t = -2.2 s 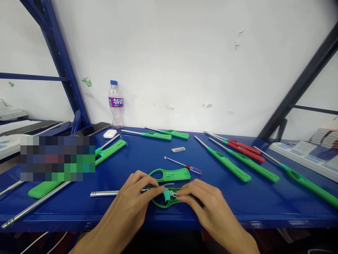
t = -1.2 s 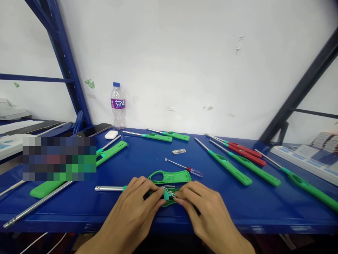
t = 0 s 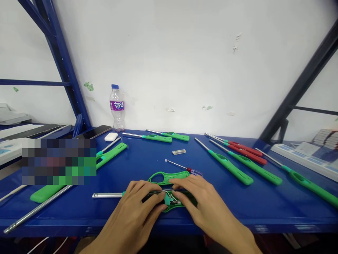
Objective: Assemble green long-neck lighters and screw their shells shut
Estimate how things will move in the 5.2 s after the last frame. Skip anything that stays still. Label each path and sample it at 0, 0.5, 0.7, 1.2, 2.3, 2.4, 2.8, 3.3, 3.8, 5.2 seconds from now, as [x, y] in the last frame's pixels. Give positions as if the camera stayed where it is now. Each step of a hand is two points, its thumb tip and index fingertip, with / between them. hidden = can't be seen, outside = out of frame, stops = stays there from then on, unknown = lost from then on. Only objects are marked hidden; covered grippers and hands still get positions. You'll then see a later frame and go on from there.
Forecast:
tiny white plastic ring: [166, 160] [166, 160] [166, 160] [166, 160] [166, 160] [166, 160] [166, 159] [166, 149] [167, 150] [170, 148]
left hand: [161, 200]/[169, 197] [160, 199]/[165, 192] [160, 199]/[164, 193] [160, 199]/[164, 194] [157, 201]/[163, 195] [158, 196]/[163, 192] [168, 159]/[166, 153] [171, 152]/[170, 147] [173, 152]/[171, 147] [173, 154]/[172, 146]
right hand: [177, 191]/[168, 185] [176, 189]/[166, 194] [176, 191]/[164, 192] [179, 191]/[165, 196] [178, 175]/[170, 178] [179, 160]/[174, 162] [175, 155]/[175, 151] [175, 151]/[174, 146] [172, 153]/[174, 150] [172, 155]/[174, 154]

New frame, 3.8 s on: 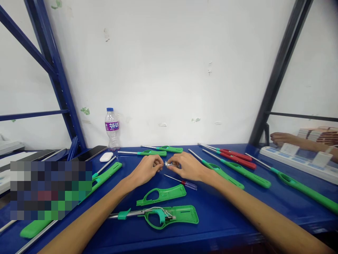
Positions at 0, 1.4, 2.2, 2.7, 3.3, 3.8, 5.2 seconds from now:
small clear gas tank: [171, 164] [171, 165] [168, 161] [168, 164] [170, 158] [169, 171] [174, 213]
tiny white plastic ring: [162, 166] [164, 164] [163, 158] [164, 161] hidden hidden hidden
left hand: [167, 166]/[166, 162] [168, 169]/[167, 161] [165, 158]/[163, 153] [167, 163]/[165, 156] [164, 158]/[163, 151] [137, 209]/[146, 206] [149, 210]/[157, 217]
right hand: [167, 168]/[169, 165] [166, 170]/[169, 169] [166, 162]/[167, 168] [165, 165]/[168, 173] [169, 160]/[168, 161] [166, 180]/[171, 181] [179, 208]/[171, 217]

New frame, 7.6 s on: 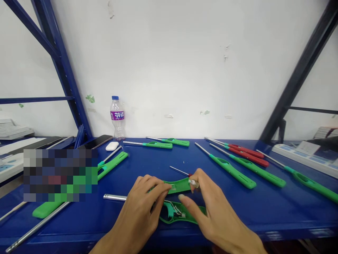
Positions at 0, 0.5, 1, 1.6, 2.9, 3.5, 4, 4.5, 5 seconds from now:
small clear gas tank: [194, 183] [187, 193] [185, 195] [185, 194] [184, 196] [184, 198] [189, 207] stops
left hand: [164, 188]/[173, 190] [164, 192]/[175, 192] [166, 193]/[175, 196] [166, 195]/[174, 197] [166, 196]/[172, 202] [160, 196]/[171, 197] [149, 203]/[157, 210] [145, 204]/[164, 205] [149, 203]/[164, 208]
right hand: [183, 193]/[187, 192] [185, 194]/[177, 190] [183, 196]/[176, 192] [184, 198]/[176, 194] [188, 204]/[181, 195] [186, 202]/[181, 196] [189, 208]/[181, 202] [191, 206]/[183, 205] [191, 202]/[185, 205]

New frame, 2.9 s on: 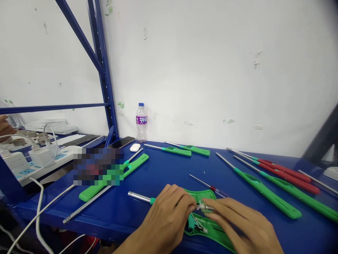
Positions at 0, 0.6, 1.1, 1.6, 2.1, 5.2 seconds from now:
green long-neck lighter body with exposed mechanism: [191, 222] [192, 221] [192, 222] [193, 223] [192, 224] [184, 219]
green lighter shell cover half: [198, 195] [198, 195] [198, 195] [198, 195] [198, 195] [191, 168]
small clear gas tank: [209, 207] [209, 210] [213, 221] [215, 219] [214, 219] [208, 216]
left hand: [190, 203]/[196, 210] [184, 202]/[195, 205] [172, 206]/[179, 215] [168, 207]/[186, 212] [172, 207]/[187, 215] [173, 187]/[178, 181]
right hand: [215, 216]/[206, 205] [213, 214]/[206, 207] [215, 222]/[205, 213] [217, 220]/[207, 217] [217, 216]/[209, 217] [217, 189]/[208, 184]

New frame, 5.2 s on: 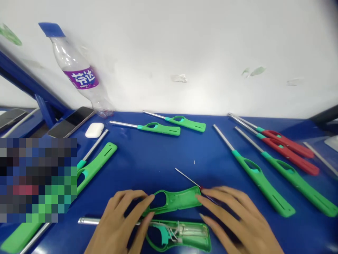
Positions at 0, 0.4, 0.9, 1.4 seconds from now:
green lighter shell cover half: [173, 200] [166, 193] [172, 237] [168, 233]
small screwdriver with red and purple handle: [196, 185] [188, 182] [194, 186] [194, 186]
left hand: [146, 212]/[155, 196] [144, 205]/[152, 192] unknown
right hand: [209, 214]/[197, 200] [193, 200]/[185, 193] [196, 244]/[189, 222] [189, 240]/[182, 217]

